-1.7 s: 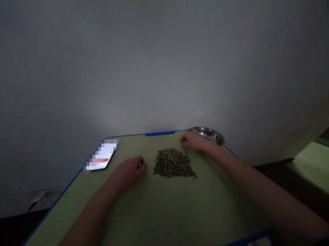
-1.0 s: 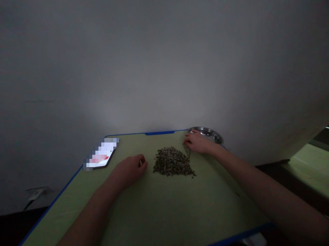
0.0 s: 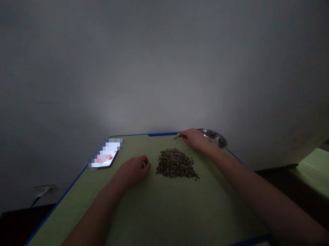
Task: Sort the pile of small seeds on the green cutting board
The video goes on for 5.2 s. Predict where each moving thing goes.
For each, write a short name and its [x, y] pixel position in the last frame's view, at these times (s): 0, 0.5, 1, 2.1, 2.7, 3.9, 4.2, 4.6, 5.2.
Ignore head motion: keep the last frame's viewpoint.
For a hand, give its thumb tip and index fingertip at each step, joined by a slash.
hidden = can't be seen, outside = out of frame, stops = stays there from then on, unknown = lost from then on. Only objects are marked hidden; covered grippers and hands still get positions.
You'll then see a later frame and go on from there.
clear plastic protractor: [181, 139] [181, 145] [183, 148] hidden hidden hidden [176, 146] [166, 134] [168, 141]
left hand: [149, 164]/[147, 167] [150, 165]/[148, 167] [150, 165]/[148, 168] [150, 165]/[148, 168] [149, 164]/[147, 167] [141, 161]/[139, 164] stops
right hand: [183, 137]/[179, 137] [185, 143]/[182, 143] [188, 147]/[185, 148] [187, 156]/[186, 157] [170, 153]/[171, 154] [171, 147]/[173, 143] [170, 140]/[171, 138] [165, 134]/[166, 131] [164, 140]/[165, 138]

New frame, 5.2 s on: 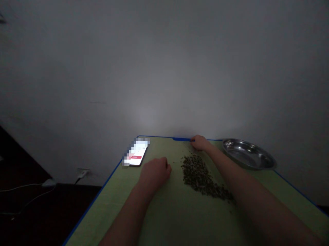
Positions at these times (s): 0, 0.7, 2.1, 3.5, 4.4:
clear plastic protractor: [193, 146] hidden [173, 162] [173, 160] [175, 165]
left hand: [168, 165]/[165, 168] [169, 165]/[165, 168] [162, 158]/[160, 161] [164, 160]/[161, 162] [165, 160]/[162, 163]

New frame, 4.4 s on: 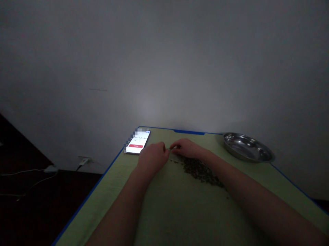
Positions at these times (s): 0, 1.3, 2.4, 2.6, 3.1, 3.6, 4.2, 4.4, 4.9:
clear plastic protractor: [175, 155] [176, 154] [176, 155] [178, 155] [177, 157] [175, 160] [174, 163] [174, 164] [172, 175]
right hand: [173, 152]/[170, 150] [175, 150]/[172, 149] [173, 149]/[171, 148] [175, 149]/[173, 148] [174, 151]/[172, 150] [171, 154]/[169, 153] [169, 158]/[166, 158] [168, 160]/[166, 160] [170, 169]/[165, 170]

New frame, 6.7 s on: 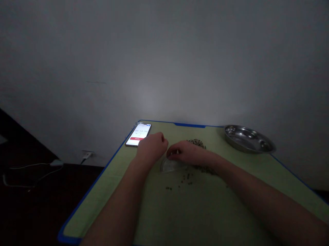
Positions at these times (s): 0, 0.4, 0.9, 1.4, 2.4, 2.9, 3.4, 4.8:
clear plastic protractor: [172, 164] [177, 163] [181, 168] [177, 172] [190, 183] [204, 184] [216, 182] [245, 175]
right hand: [171, 158]/[167, 159] [174, 156]/[171, 157] [179, 161]/[176, 162] [175, 165]/[171, 165] [186, 174]/[182, 176] [200, 175]/[196, 176] [211, 174]/[207, 174] [253, 171]/[249, 175]

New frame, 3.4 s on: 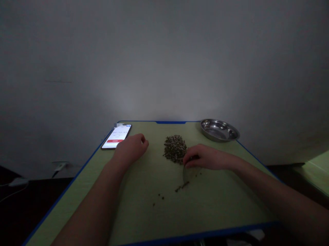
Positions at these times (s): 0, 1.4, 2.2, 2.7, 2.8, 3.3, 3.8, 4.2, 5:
clear plastic protractor: [190, 173] [215, 163] [214, 160] [212, 161] [211, 161] [213, 174] [213, 172] [213, 172] [205, 174]
left hand: [147, 141]/[144, 144] [147, 143]/[144, 146] [149, 143]/[146, 146] [152, 143]/[149, 146] [152, 143]/[149, 146] [153, 144]/[150, 146] [153, 145]/[151, 148] stops
right hand: [186, 167]/[183, 168] [220, 159]/[218, 163] [219, 156]/[216, 160] [216, 158]/[213, 161] [215, 158]/[212, 161] [209, 163]/[209, 167] [211, 162]/[211, 167] [210, 161]/[212, 166] [202, 163]/[203, 167]

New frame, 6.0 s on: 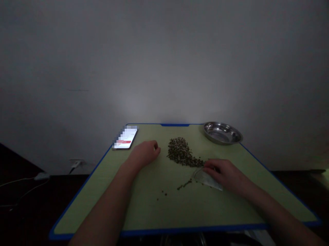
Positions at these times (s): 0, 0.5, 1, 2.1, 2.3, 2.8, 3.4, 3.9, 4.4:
clear plastic protractor: [207, 179] [197, 178] [175, 180] [172, 200] [177, 197] [191, 189] [210, 182] [200, 195] [192, 208]
right hand: [205, 169]/[206, 174] [196, 169]/[196, 173] [173, 173]/[174, 174] [167, 194]/[165, 194] [173, 191]/[170, 192] [186, 181]/[185, 181] [207, 171]/[211, 176] [198, 183]/[200, 187] [187, 196]/[190, 199]

